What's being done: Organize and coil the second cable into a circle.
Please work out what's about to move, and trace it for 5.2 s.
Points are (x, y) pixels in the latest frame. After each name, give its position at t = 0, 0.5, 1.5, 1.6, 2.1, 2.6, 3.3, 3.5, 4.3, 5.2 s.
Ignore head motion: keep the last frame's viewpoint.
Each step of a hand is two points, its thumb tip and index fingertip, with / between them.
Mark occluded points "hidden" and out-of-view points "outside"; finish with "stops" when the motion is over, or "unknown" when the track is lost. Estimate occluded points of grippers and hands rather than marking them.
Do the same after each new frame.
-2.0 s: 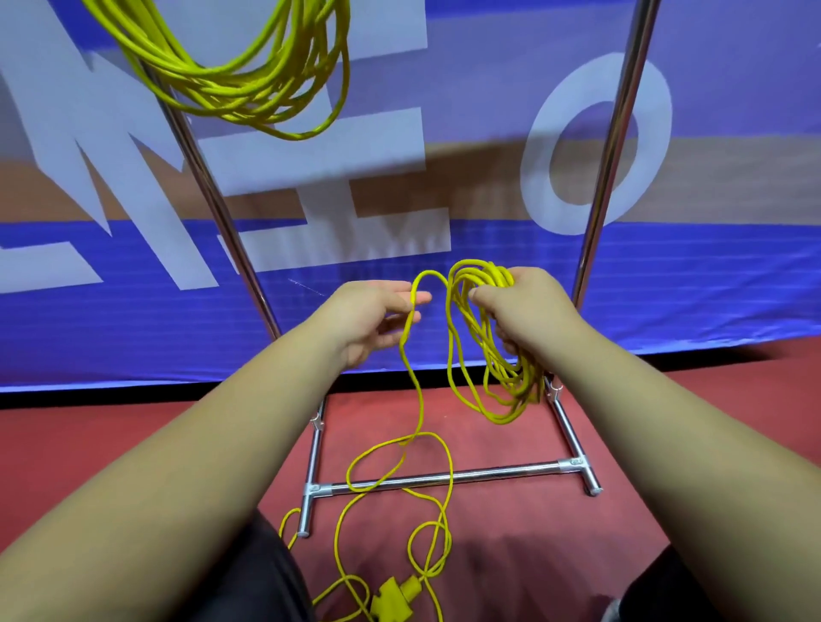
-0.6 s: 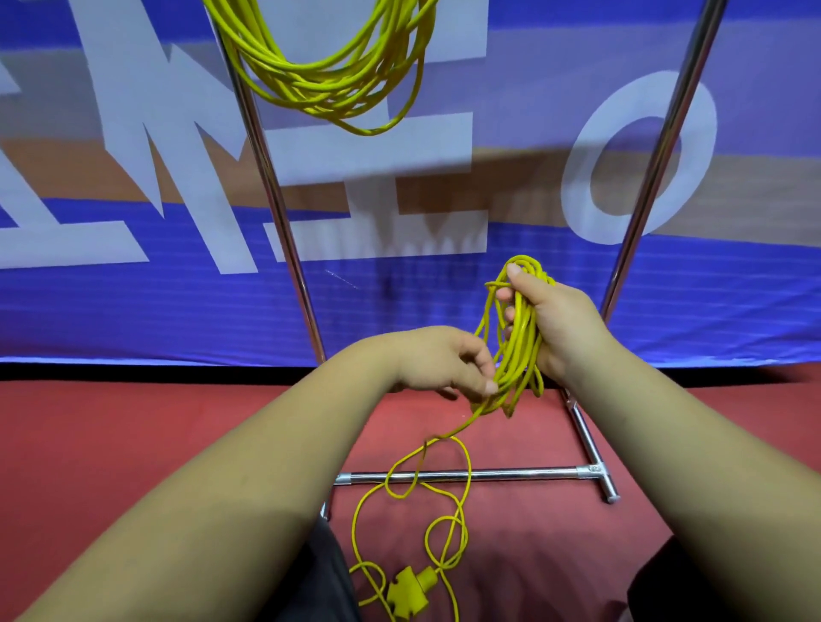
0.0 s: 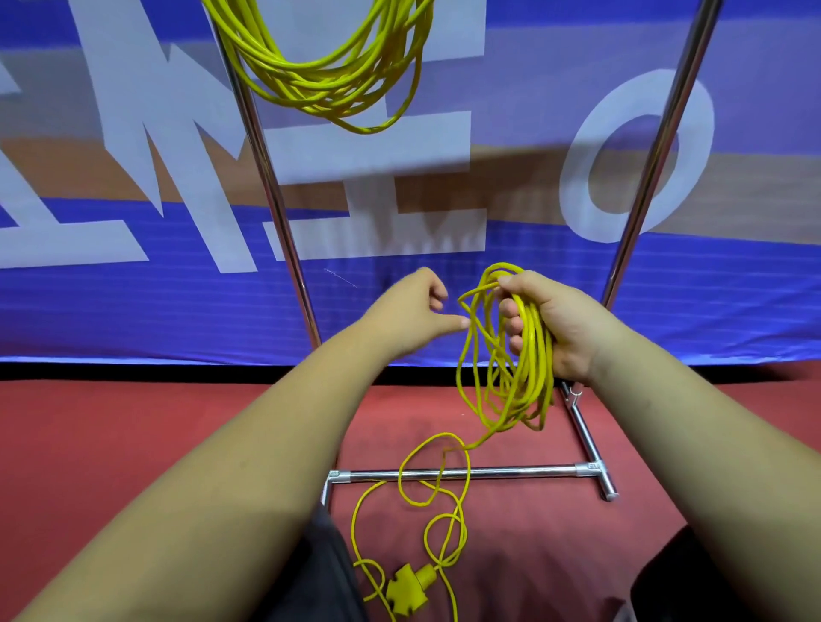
yellow extension cable: (507, 353) (503, 381) (507, 366) (514, 355) (527, 311) (539, 315) (526, 350) (492, 353) (484, 367) (494, 342)
left hand: (468, 323)/(444, 300) (460, 347)/(466, 332) (482, 342)/(465, 321) (469, 372)/(441, 336) (421, 463)/(440, 482) (410, 349)/(435, 347) (436, 281)/(465, 260) (422, 267)/(445, 248) (403, 289)/(423, 285) (428, 437)/(440, 407)
right hand: (497, 282)/(496, 296) (487, 323)/(478, 337) (490, 301)/(498, 311) (501, 290)/(513, 299) (562, 234)/(563, 245) (563, 239)/(563, 253) (511, 302)/(507, 309) (492, 302)/(481, 311) (484, 304)/(478, 317) (506, 260)/(509, 284)

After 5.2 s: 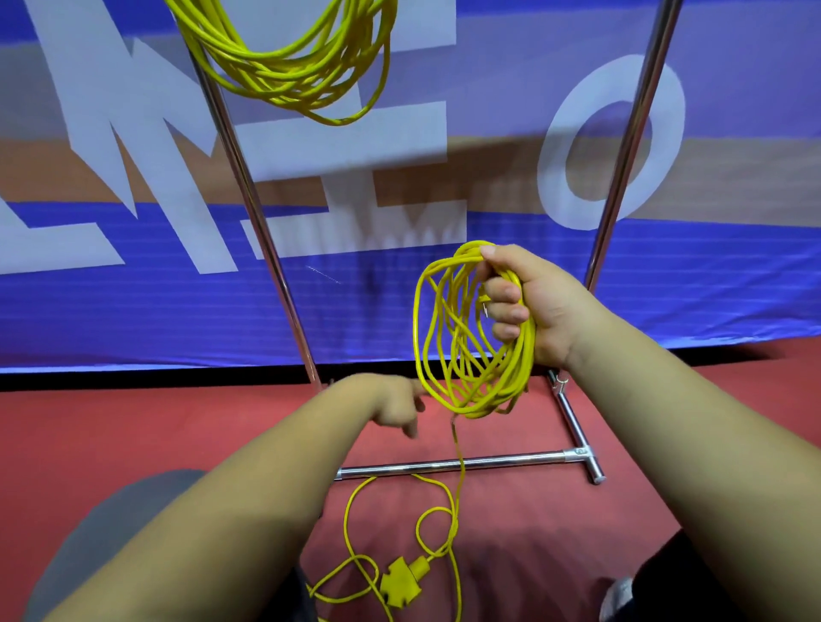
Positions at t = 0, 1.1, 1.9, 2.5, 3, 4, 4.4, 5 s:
yellow extension cable: (472, 331) (446, 263) (437, 294) (444, 308) (416, 326) (435, 311) (452, 310) (452, 296)
left hand: (414, 429)/(426, 400) (365, 256)/(366, 272) (366, 278)/(366, 281) (358, 268)/(366, 278) (365, 262)/(374, 278) (411, 320)/(414, 324) (420, 320)/(431, 321) (398, 416)/(408, 422)
right hand: (481, 248)/(485, 272) (467, 183)/(456, 205) (430, 232)/(430, 251) (430, 266)/(429, 276) (393, 306)/(392, 298) (433, 256)/(427, 264) (454, 250)/(449, 254) (467, 233)/(465, 238)

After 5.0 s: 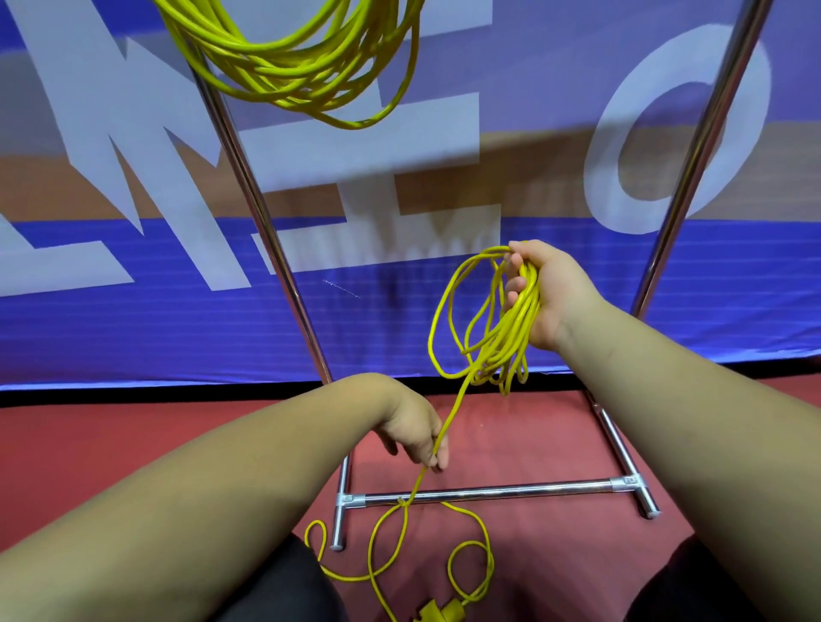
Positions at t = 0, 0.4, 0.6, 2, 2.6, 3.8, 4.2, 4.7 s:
yellow extension cable: (490, 321) (492, 300) (499, 296) (448, 363) (491, 319) (504, 349) (502, 345) (518, 356)
left hand: (430, 456)/(441, 462) (414, 467)/(424, 479) (426, 423)/(427, 438) (395, 269)/(400, 299) (450, 417)/(453, 394) (461, 347)/(485, 357) (444, 335)/(453, 333) (406, 346)/(409, 348)
right hand: (508, 248)/(507, 255) (528, 217)/(528, 231) (544, 213)/(543, 224) (428, 326)/(420, 322) (497, 260)/(483, 255) (504, 283)/(490, 291) (489, 280)/(485, 289) (488, 301)/(499, 309)

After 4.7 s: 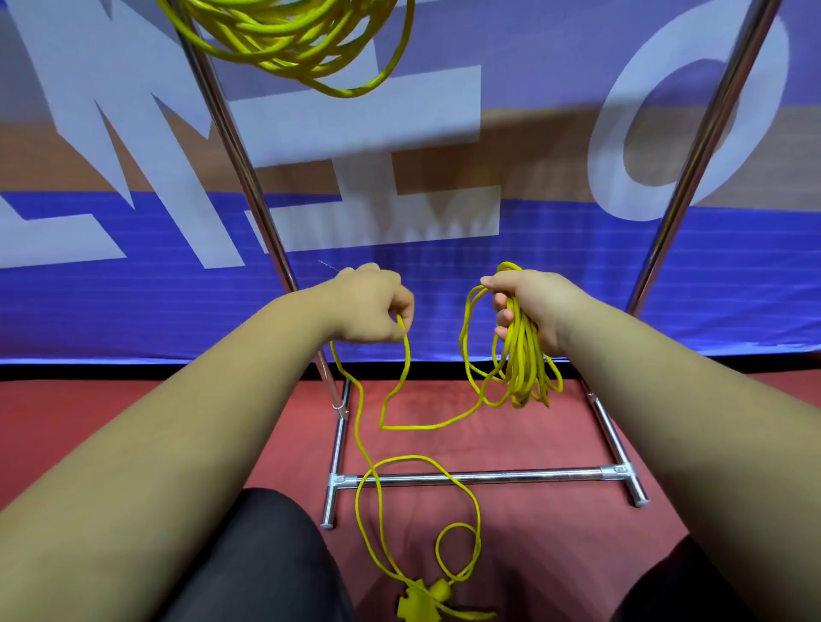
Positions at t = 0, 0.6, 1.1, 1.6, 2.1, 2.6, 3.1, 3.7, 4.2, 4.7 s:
yellow extension cable: (511, 341) (508, 351) (489, 354) (472, 359) (472, 353) (471, 346) (472, 339) (471, 344) (477, 343) (514, 313)
left hand: (397, 328)/(401, 330) (410, 304)/(427, 314) (426, 300)/(449, 297) (430, 302)/(430, 287) (423, 303)/(422, 295) (422, 291)/(432, 272) (448, 279)/(450, 255) (444, 321)/(455, 285) (449, 297)/(453, 286) (432, 437)/(433, 404)
right hand: (482, 284)/(493, 293) (477, 298)/(499, 308) (469, 297)/(466, 312) (450, 270)/(451, 304) (444, 290)/(459, 311) (447, 294)/(456, 308) (459, 280)/(462, 296) (471, 282)/(463, 293) (467, 281)/(463, 297) (512, 238)/(512, 247)

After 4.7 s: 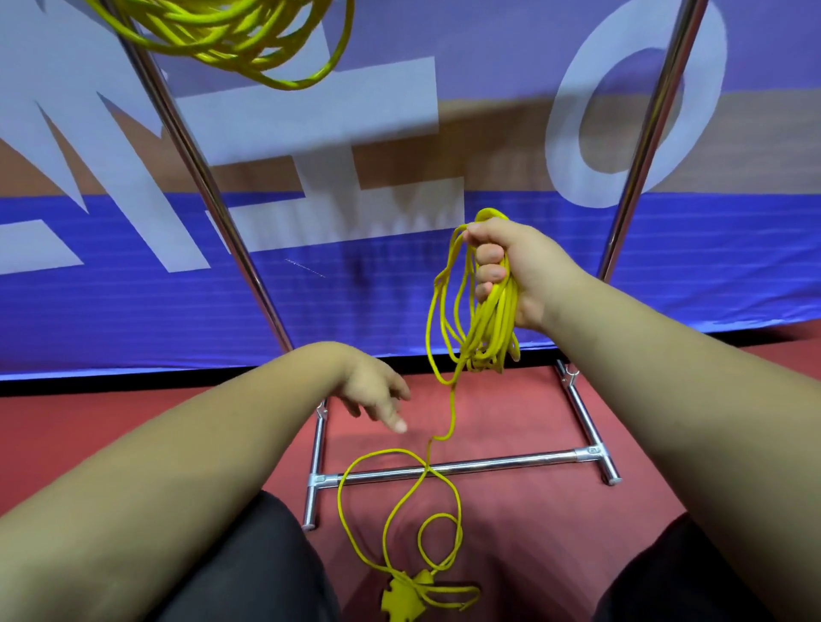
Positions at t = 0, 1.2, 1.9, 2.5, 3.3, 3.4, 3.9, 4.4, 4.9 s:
yellow extension cable: (475, 301) (509, 332) (462, 346) (411, 360) (418, 355) (412, 359) (424, 363) (462, 318) (531, 313)
left hand: (403, 429)/(406, 397) (360, 318)/(376, 317) (347, 267)/(369, 272) (384, 268)/(405, 273) (402, 342)/(372, 281) (403, 347)/(382, 268) (397, 329)/(403, 309) (393, 439)/(410, 408) (398, 353)/(407, 354)
right hand: (469, 227)/(469, 236) (479, 274)/(483, 286) (446, 304)/(465, 307) (406, 303)/(396, 309) (394, 286)/(402, 296) (389, 291)/(395, 303) (401, 328)/(401, 326) (464, 270)/(459, 264) (515, 274)/(521, 269)

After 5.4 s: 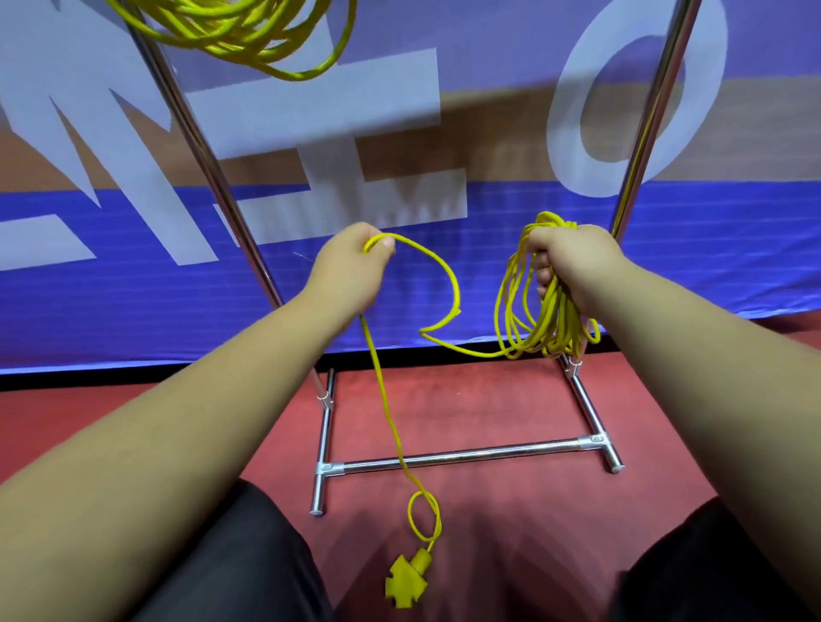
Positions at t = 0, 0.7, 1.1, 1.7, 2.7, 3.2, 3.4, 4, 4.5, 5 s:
yellow extension cable: (541, 292) (503, 328) (504, 355) (430, 347) (445, 349) (442, 358) (447, 361) (481, 312) (496, 273) (503, 297)
left hand: (391, 240)/(389, 255) (339, 292)/(371, 290) (347, 286)/(383, 264) (405, 260)/(410, 252) (404, 288)/(411, 271) (406, 336)/(430, 299) (411, 332)/(428, 311) (418, 391)/(401, 386) (436, 411)/(429, 426) (425, 285)/(430, 290)
right hand: (530, 252)/(538, 248) (487, 288)/(481, 285) (473, 315)/(484, 315) (416, 283)/(421, 296) (412, 269)/(421, 293) (423, 299)/(422, 309) (418, 301)/(425, 319) (469, 250)/(476, 257) (513, 203)/(514, 213) (490, 270)/(509, 280)

